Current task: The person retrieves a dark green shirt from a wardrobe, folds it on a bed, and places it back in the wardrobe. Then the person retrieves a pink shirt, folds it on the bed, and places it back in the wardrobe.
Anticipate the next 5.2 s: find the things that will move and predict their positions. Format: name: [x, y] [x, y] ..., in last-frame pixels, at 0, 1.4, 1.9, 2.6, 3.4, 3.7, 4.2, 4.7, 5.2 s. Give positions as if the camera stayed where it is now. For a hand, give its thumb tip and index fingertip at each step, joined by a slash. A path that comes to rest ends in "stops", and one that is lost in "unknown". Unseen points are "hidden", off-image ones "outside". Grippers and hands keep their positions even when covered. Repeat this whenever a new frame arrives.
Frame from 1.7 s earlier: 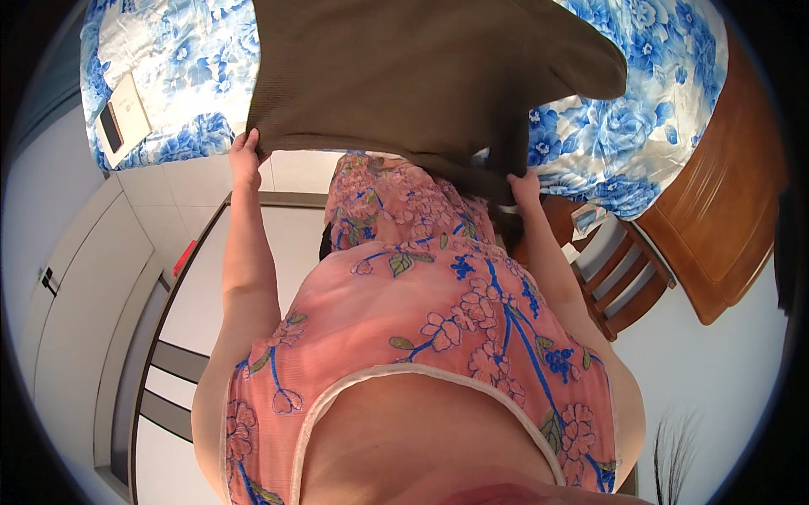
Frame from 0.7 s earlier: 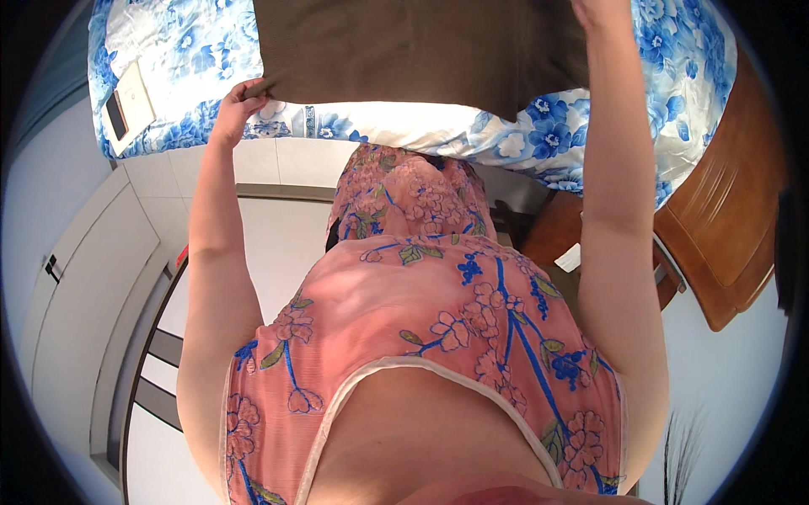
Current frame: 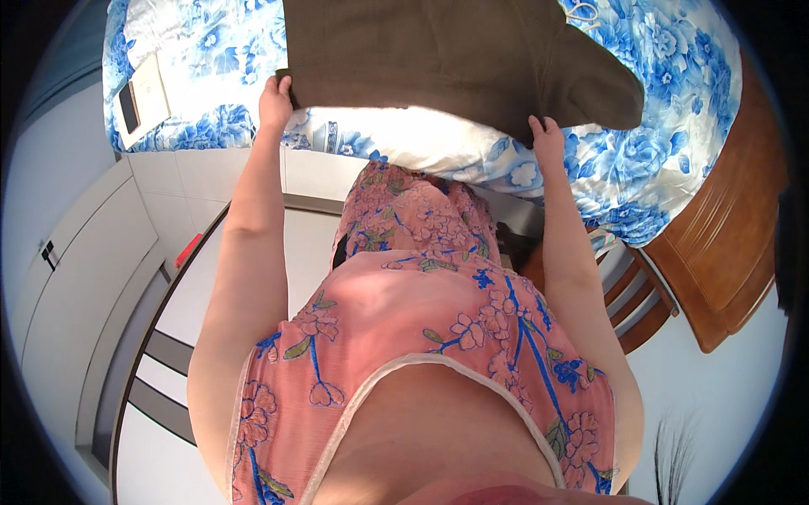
dark green hooded shirt: [430, 57] [438, 48] [425, 61] [430, 67] [431, 53] [436, 42] [429, 45] [443, 73] [438, 67]
left hand: [287, 76]/[282, 81] [353, 20]/[342, 10] [289, 61]/[298, 55] [294, 91]/[304, 82] [291, 104]/[292, 99] [280, 66]/[272, 54] outside [302, 53]/[310, 42] [331, 41]/[338, 18]
right hand: [532, 114]/[539, 119] [467, 111]/[445, 80] [517, 97]/[523, 88] [509, 80]/[503, 85] [524, 129]/[521, 126] [551, 74]/[551, 76] outside [499, 73]/[507, 62] outside

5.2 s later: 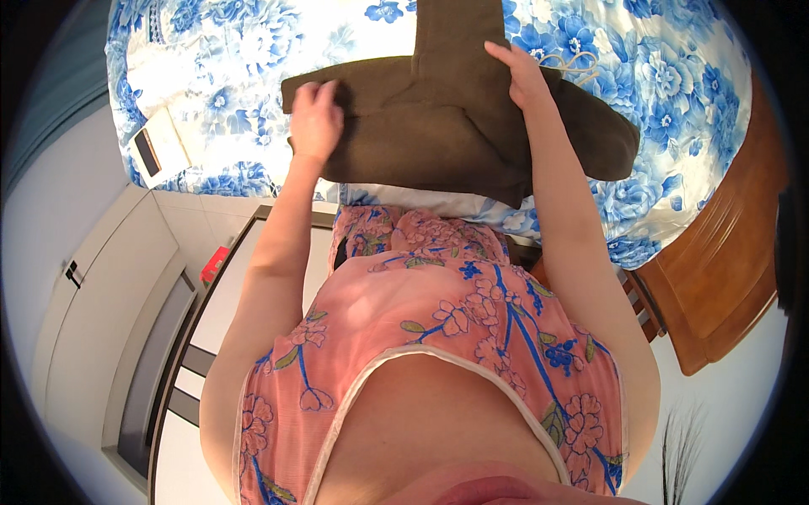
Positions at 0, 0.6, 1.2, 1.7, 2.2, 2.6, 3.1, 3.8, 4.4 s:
dark green hooded shirt: [436, 126] [452, 119] [450, 125] [444, 124] [441, 125] [437, 123] [452, 123] [462, 124] [425, 125]
left hand: [334, 108]/[338, 85] [376, 70]/[393, 66] [352, 80]/[345, 78] [351, 120]/[340, 121] [369, 146]/[368, 142] [314, 111]/[312, 108] [383, 125]/[369, 98] [490, 157]/[503, 121] [406, 116]/[398, 98]
right hand: [485, 48]/[479, 44] [448, 176]/[430, 158] [467, 156]/[458, 146] [461, 152]/[463, 135] [479, 139]/[484, 140] [469, 134]/[483, 131] [531, 152]/[542, 151] [583, 151]/[594, 141] [517, 159]/[537, 142]

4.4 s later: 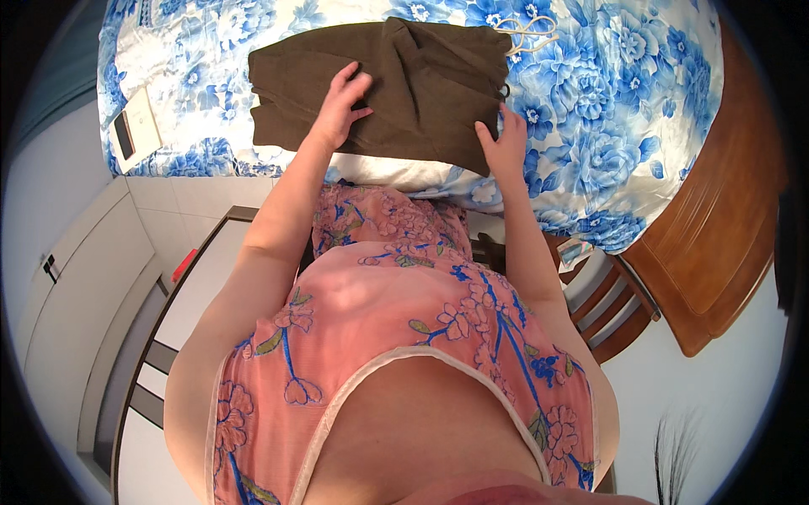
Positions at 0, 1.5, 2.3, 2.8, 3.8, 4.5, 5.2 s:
dark green hooded shirt: [386, 95] [288, 110] [313, 91] [360, 105] [357, 109] [355, 113] [320, 191]
left hand: [362, 76]/[358, 67] [263, 141]/[281, 119] [306, 129]/[322, 120] [316, 138]/[322, 129] [280, 112]/[294, 110] [308, 126]/[308, 129] [265, 234]/[278, 210]
right hand: [480, 123]/[501, 106] [322, 132]/[335, 93] [350, 78]/[356, 68] [399, 139]/[402, 142] [396, 68]/[421, 58] [397, 87]/[408, 84] [375, 168]/[360, 139]

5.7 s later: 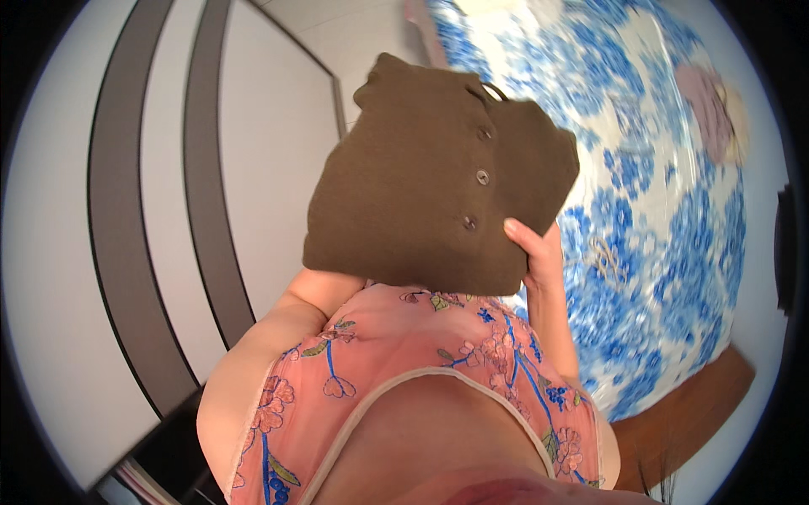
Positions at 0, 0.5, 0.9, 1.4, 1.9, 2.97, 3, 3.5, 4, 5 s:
dark green hooded shirt: [436, 183] [302, 241] [276, 417] outside outside [166, 456] [165, 455] [175, 491] [176, 460] [149, 470]
left hand: [351, 142]/[402, 119] [219, 301]/[255, 241] [227, 424]/[230, 359] [308, 455]/[301, 427] [306, 476]/[293, 456] [168, 411]/[170, 404] [168, 410]/[170, 403] [174, 440]/[164, 450] [160, 409]/[148, 402] [344, 401]/[338, 400]
right hand: [510, 221]/[512, 188] [474, 204]/[456, 160] [418, 262]/[372, 212] [311, 431]/[273, 402] [240, 446]/[212, 437] [254, 408]/[231, 421] [266, 397]/[240, 409] [441, 292]/[436, 272] [480, 278]/[477, 262] [485, 273]/[483, 262]

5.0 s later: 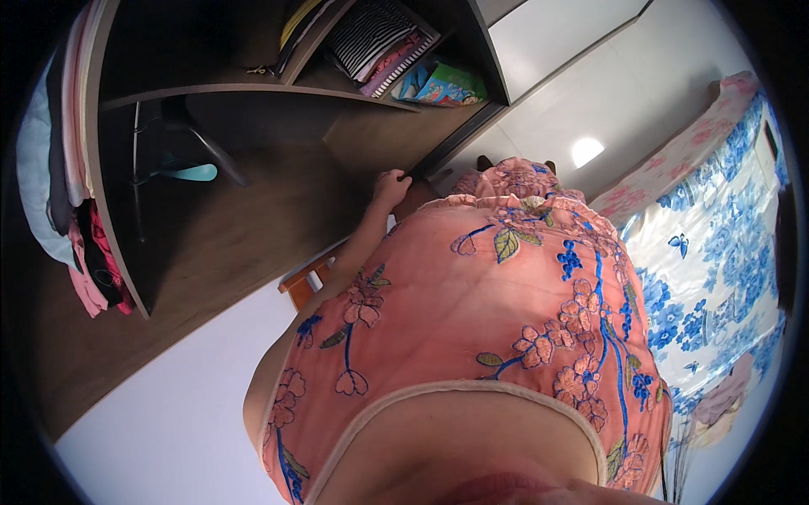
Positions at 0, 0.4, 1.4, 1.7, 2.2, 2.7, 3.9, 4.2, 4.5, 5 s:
stack of folded striped and pink clothes: [382, 44] [382, 44] [382, 44] [357, 24] [355, 29] [343, 35] [346, 40] [340, 44] [342, 43] [347, 41]
left hand: [410, 179]/[401, 173] [415, 182]/[406, 175] [364, 79]/[381, 72] [341, 64]/[359, 55] [340, 57]/[364, 44] [338, 40]/[335, 32] [337, 44]/[342, 32] [327, 50]/[337, 37] [326, 54]/[335, 38] [317, 70]/[338, 44]
right hand: [598, 240]/[601, 233] [601, 248]/[604, 241] [487, 317]/[484, 313] [483, 309]/[480, 305] [483, 298]/[481, 296] [486, 295]/[484, 293] [487, 294]/[484, 291] [489, 292]/[487, 289] [493, 290]/[491, 288] [498, 288]/[496, 286]

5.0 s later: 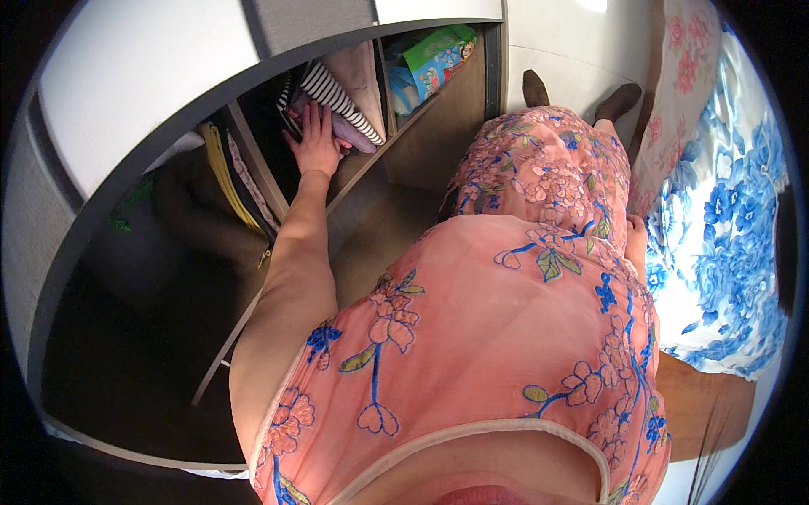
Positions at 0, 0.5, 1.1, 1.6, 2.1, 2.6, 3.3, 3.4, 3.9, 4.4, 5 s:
stack of folded striped and pink clothes: [329, 107] [333, 99] [348, 98] [349, 92] [354, 88] [356, 89] [368, 90] stops
left hand: [334, 139]/[326, 106] [342, 143]/[332, 109] [350, 140]/[328, 117] [362, 121]/[344, 104] [368, 106]/[347, 98] [395, 114]/[365, 95] [432, 125]/[419, 117] [447, 131]/[435, 121] [443, 48]/[406, 43] [411, 51]/[398, 63] [422, 86]/[404, 92]
right hand: [628, 220]/[627, 216] [634, 209]/[631, 205] [639, 202]/[637, 199] [642, 196]/[641, 193] [646, 201]/[646, 198] [646, 191]/[646, 189] [645, 181]/[644, 179] [646, 182]/[644, 179] [667, 144]/[668, 140] [647, 75]/[646, 68] [607, 23]/[601, 12]

